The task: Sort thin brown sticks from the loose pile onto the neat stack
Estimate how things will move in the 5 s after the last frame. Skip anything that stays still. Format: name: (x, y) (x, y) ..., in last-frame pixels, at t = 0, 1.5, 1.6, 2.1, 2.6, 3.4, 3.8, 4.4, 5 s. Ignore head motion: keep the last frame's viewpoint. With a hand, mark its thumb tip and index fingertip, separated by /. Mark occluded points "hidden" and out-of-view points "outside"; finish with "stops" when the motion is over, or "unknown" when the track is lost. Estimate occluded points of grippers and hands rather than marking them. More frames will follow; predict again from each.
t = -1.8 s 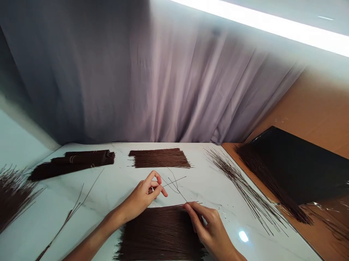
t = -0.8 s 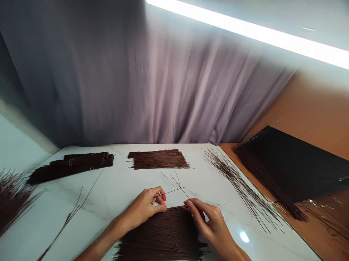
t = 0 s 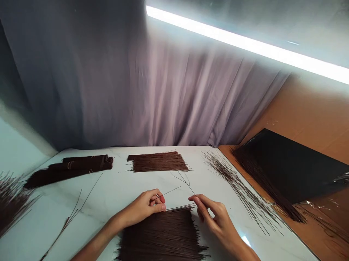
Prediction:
forked thin brown twig: (189, 186) (190, 183) (191, 183) (197, 178) (236, 176) hidden hidden hidden hidden
thin brown stick: (165, 194) (163, 193) (163, 192) (163, 193) (162, 194) (164, 191) (163, 193) (161, 191) (162, 182)
left hand: (168, 206)/(165, 206) (166, 202)/(162, 207) (166, 202)/(162, 207) (165, 202)/(162, 208) (165, 200)/(162, 207) (162, 194)/(161, 205) (161, 194)/(162, 205) (161, 189)/(160, 202) (162, 179)/(161, 190)
right hand: (195, 200)/(190, 206) (199, 197)/(192, 195) (199, 196)/(192, 194) (204, 191)/(199, 188) (243, 181)/(240, 182) (173, 168)/(172, 163) (168, 168)/(169, 161) (183, 165)/(180, 168) (183, 196)/(179, 198)

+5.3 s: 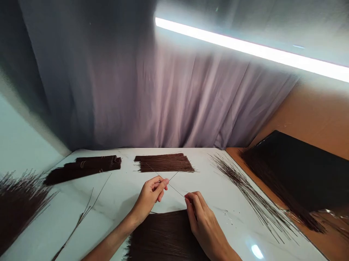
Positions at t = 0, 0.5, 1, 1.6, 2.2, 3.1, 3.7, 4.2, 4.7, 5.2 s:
thin brown stick: (167, 182) (168, 181) (169, 182) (170, 182) (176, 202) (189, 209) (189, 212) (180, 199) (182, 201) (184, 207)
thin brown stick: (171, 186) (170, 185) (168, 184) (168, 184) (172, 190) (181, 204) (183, 205) (175, 192) (168, 195) (171, 200)
left hand: (170, 179)/(167, 190) (170, 180)/(167, 188) (170, 180)/(168, 190) (170, 181)/(169, 191) (182, 199)/(177, 211) (188, 211)/(182, 226) (191, 211)/(186, 229) (181, 193)/(179, 210) (184, 200)/(176, 208) (187, 208)/(179, 220)
right hand: (189, 201)/(184, 201) (189, 202)/(184, 203) (188, 204)/(183, 208) (187, 204)/(183, 208) (188, 198)/(187, 207) (199, 201)/(194, 206) (194, 198)/(190, 205) (194, 208)/(192, 215) (203, 199)/(203, 206) (203, 197)/(189, 188)

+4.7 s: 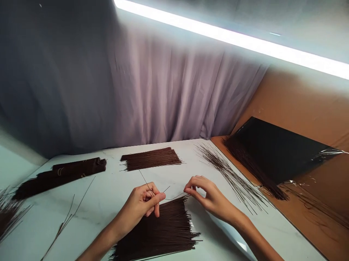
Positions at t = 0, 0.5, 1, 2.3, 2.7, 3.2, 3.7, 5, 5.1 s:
thin brown stick: (165, 194) (167, 199) (167, 196) (159, 186) (158, 182) hidden hidden hidden hidden
thin brown stick: (151, 191) (155, 195) (162, 201) (161, 198) (161, 190) (200, 171) (225, 170) hidden hidden
left hand: (166, 193)/(160, 202) (170, 200)/(163, 212) (171, 199)/(164, 208) (157, 182)/(155, 195) (156, 179)/(158, 187) (165, 200)/(165, 202) (169, 230)/(164, 222) (150, 192)/(152, 199) (140, 180)/(142, 186)
right hand: (185, 189)/(186, 195) (185, 187)/(170, 181) (178, 190)/(174, 194) (160, 219)/(164, 228) (170, 207)/(173, 218) (200, 173)/(201, 180) (228, 170)/(228, 173) (158, 162)/(158, 156) (157, 162)/(157, 155)

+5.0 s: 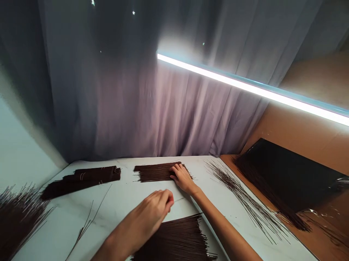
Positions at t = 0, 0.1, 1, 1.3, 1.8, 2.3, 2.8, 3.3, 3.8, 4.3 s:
thin brown stick: hidden (168, 191) (159, 181) (167, 188) (166, 188) (168, 188) (170, 188) (182, 211) (190, 217) (181, 208)
thin brown stick: hidden hidden (181, 181) (175, 189) (169, 191) (169, 191) (169, 190) (175, 202) (181, 211) (173, 200)
left hand: (171, 203)/(173, 210) (163, 190)/(165, 196) (160, 180)/(160, 185) (170, 188)/(168, 196) (168, 186)/(167, 193) (170, 186)/(169, 194) (170, 187)/(170, 196) (183, 209)/(181, 225) (191, 227)/(187, 239) (181, 205)/(180, 219)
right hand: (170, 176)/(170, 169) (169, 175)/(169, 169) (193, 185)/(192, 190) (187, 202)/(186, 205) (187, 208)/(183, 211) (187, 209)/(184, 213) (186, 207)/(183, 211) (199, 213)/(195, 221) (197, 206)/(194, 212) (188, 222)/(190, 234)

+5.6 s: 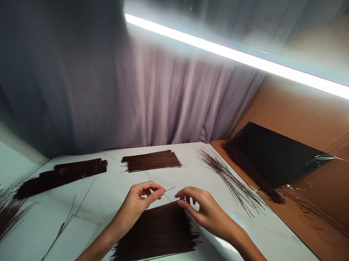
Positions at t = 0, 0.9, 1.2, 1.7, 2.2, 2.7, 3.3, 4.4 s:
thin brown stick: (165, 191) (165, 196) (164, 199) (169, 197) (170, 192) (164, 189) (158, 186) hidden
thin brown stick: (157, 187) (154, 190) (155, 192) (162, 201) (162, 191) (161, 203) (162, 195) hidden
left hand: (165, 188)/(164, 193) (164, 195)/(159, 202) (166, 199)/(161, 206) (169, 200)/(164, 209) (165, 192)/(159, 199) (164, 186)/(161, 193) (154, 180)/(156, 187) (164, 206)/(163, 209)
right hand: (180, 203)/(177, 201) (190, 190)/(183, 196) (189, 190)/(174, 184) (185, 188)/(178, 189) (204, 173)/(198, 168) (160, 223)/(157, 230) (166, 203)/(162, 218) (176, 214)/(177, 208)

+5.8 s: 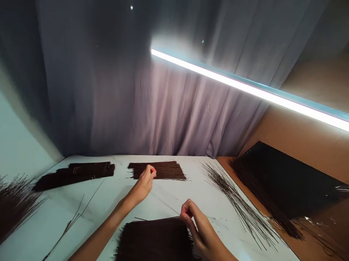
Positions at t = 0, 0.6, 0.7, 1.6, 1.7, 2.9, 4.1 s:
thin brown stick: (170, 208) (166, 196) (169, 196) (164, 195) (163, 192) (169, 198) (169, 197)
thin brown stick: (156, 170) hidden hidden (160, 183) (161, 183) (170, 193) (172, 195)
left hand: (154, 172)/(158, 175) (170, 193)/(167, 210) (171, 196)/(169, 213) (162, 181)/(161, 195) (162, 180)/(160, 196) (172, 193)/(170, 206) (172, 195)/(172, 209)
right hand: (185, 211)/(185, 222) (187, 220)/(173, 205) (191, 218)/(175, 205) (180, 219)/(177, 220) (177, 221)/(180, 232) (182, 216)/(177, 215) (184, 217)/(180, 222)

